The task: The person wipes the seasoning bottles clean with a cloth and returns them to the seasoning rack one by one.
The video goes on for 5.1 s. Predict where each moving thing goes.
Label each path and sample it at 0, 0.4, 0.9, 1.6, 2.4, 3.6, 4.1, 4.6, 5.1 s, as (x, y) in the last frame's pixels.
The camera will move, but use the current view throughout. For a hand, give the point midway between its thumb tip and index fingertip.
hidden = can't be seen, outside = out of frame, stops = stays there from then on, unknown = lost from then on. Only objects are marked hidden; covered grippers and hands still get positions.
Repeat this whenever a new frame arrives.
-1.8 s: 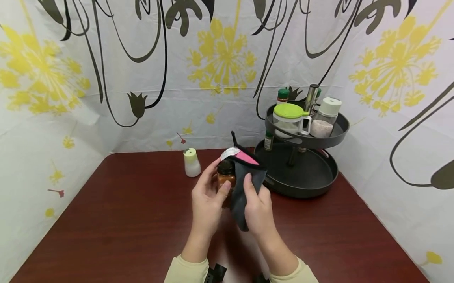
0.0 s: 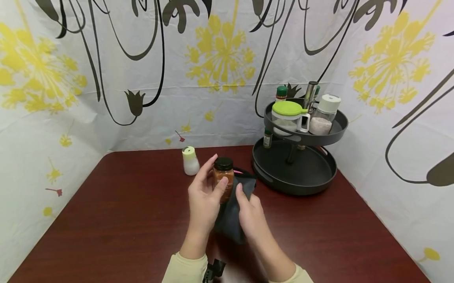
gray and pink cloth: (233, 206) (242, 181) (239, 196) (242, 204) (241, 210) (240, 214) (245, 205) (246, 208) (244, 212)
right hand: (238, 184) (246, 167) (244, 176) (254, 175) (257, 183) (249, 187) (255, 179) (263, 178) (255, 183)

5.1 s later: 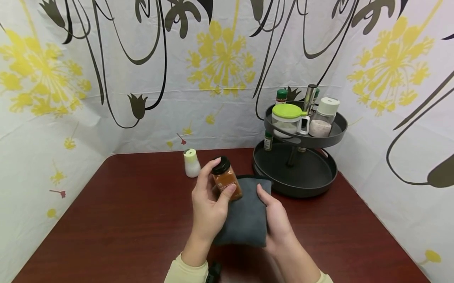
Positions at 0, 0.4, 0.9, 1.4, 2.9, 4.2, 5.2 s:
gray and pink cloth: (244, 212) (254, 201) (250, 204) (241, 206) (246, 210) (245, 207) (245, 202)
right hand: (255, 184) (268, 175) (269, 176) (252, 180) (259, 180) (257, 178) (254, 176)

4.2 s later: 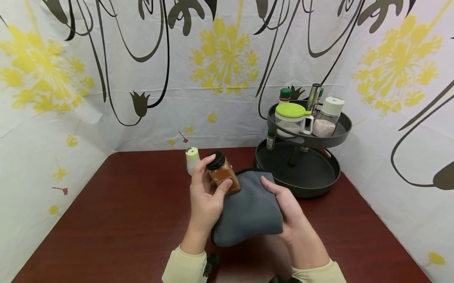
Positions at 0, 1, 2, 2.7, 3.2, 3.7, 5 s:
orange spice jar with black lid: (223, 174) (227, 176) (236, 170) (270, 150) (268, 153) stops
gray and pink cloth: (248, 208) (247, 202) (256, 215) (292, 219) (288, 221) (279, 213) (270, 199)
left hand: (226, 168) (228, 170) (241, 162) (273, 146) (270, 151) (262, 147) (196, 155)
right hand: (260, 178) (257, 176) (271, 185) (311, 197) (306, 198) (301, 189) (291, 176)

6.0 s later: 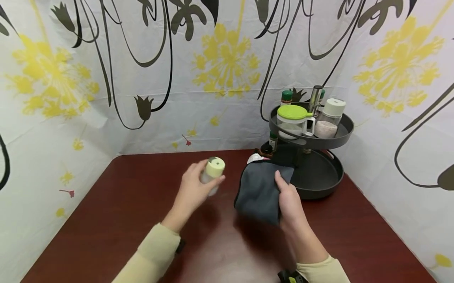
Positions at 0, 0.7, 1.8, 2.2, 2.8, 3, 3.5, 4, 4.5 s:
gray and pink cloth: (261, 191) (235, 180) (227, 182) (229, 181) (228, 185) (231, 182) (234, 177) (239, 181) (233, 179)
white shaker with pale yellow cap: (212, 175) (226, 201) (216, 200) (216, 195) (216, 200) (221, 200) stops
left hand: (221, 168) (235, 196) (229, 193) (226, 189) (226, 194) (232, 200) (233, 191) (237, 195) (233, 196)
right hand: (275, 171) (234, 182) (228, 180) (229, 181) (230, 182) (230, 181) (231, 176) (236, 181) (230, 181)

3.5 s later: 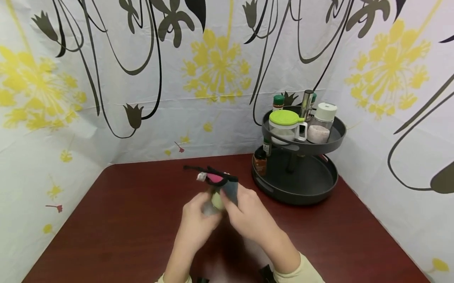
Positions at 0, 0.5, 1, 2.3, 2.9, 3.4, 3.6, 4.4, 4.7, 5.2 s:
gray and pink cloth: (226, 186) (231, 190) (225, 189) (223, 194) (221, 191) (230, 188) (231, 191) (238, 197) (236, 197) (230, 197)
white shaker with pale yellow cap: (214, 204) (216, 210) (215, 207) (205, 203) (206, 202) (213, 205) (212, 197) (217, 193) (219, 197) (211, 192)
left hand: (226, 200) (230, 204) (226, 205) (215, 197) (217, 194) (223, 192) (221, 187) (225, 183) (225, 186) (218, 182)
right hand: (223, 186) (228, 191) (222, 190) (219, 194) (218, 192) (226, 184) (229, 190) (237, 190) (239, 184) (232, 192)

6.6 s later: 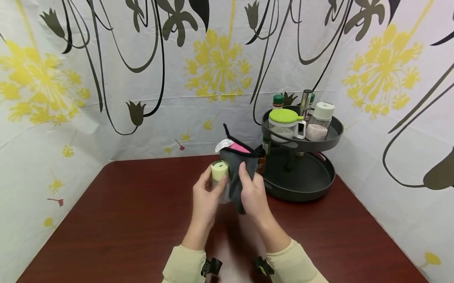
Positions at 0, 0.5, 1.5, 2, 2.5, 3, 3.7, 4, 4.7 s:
gray and pink cloth: (239, 171) (234, 190) (237, 173) (232, 197) (237, 176) (238, 187) (239, 183) (241, 189) (244, 182)
right hand: (241, 167) (235, 178) (238, 166) (236, 183) (238, 169) (239, 173) (236, 176) (240, 176) (245, 170)

